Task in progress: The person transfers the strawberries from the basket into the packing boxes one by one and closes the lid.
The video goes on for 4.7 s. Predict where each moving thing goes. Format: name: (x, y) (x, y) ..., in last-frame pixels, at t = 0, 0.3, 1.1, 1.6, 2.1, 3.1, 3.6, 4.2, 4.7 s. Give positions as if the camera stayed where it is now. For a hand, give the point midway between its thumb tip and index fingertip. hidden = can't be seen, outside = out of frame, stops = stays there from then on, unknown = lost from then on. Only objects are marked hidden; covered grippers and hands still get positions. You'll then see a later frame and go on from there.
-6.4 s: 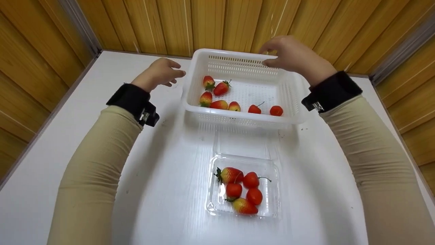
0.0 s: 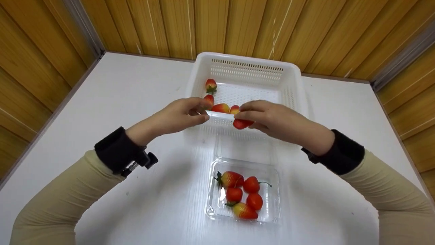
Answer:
red strawberry with green leaves: (243, 123) (232, 161) (223, 204) (221, 206) (221, 205) (221, 203) stops
left hand: (214, 116) (211, 134) (213, 167) (217, 180) (217, 179) (217, 177) (217, 177) (216, 179) (209, 155)
right hand: (248, 126) (236, 165) (231, 205) (228, 206) (228, 208) (228, 205) (229, 203) (238, 188) (269, 123)

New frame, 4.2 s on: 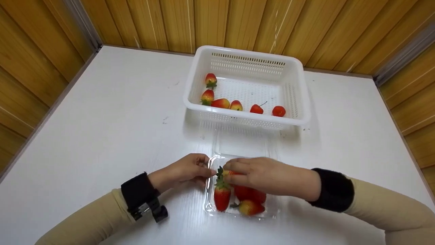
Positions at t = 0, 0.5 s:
left hand: (216, 175) (210, 152)
right hand: (238, 185) (270, 120)

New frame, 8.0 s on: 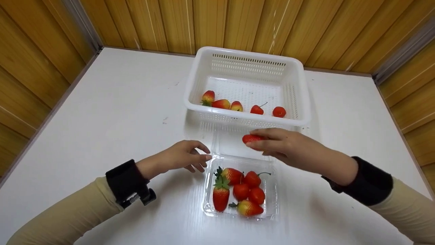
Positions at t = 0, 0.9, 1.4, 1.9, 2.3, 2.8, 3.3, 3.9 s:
red strawberry with green leaves: (253, 140) (255, 183) (255, 185) (256, 186) stops
left hand: (214, 159) (214, 182) (212, 184) (213, 183) (216, 182) (210, 173) (195, 122) (187, 81)
right hand: (260, 153) (259, 189) (259, 192) (259, 193) (262, 195) (267, 182) (282, 125) (288, 96)

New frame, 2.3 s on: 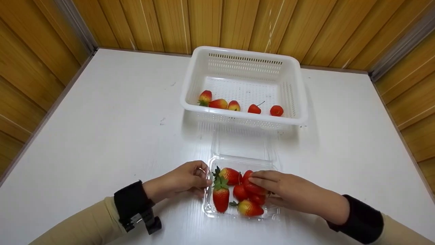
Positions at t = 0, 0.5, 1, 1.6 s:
left hand: (215, 183) (208, 174) (192, 122) (184, 81)
right hand: (261, 195) (266, 181) (279, 124) (285, 95)

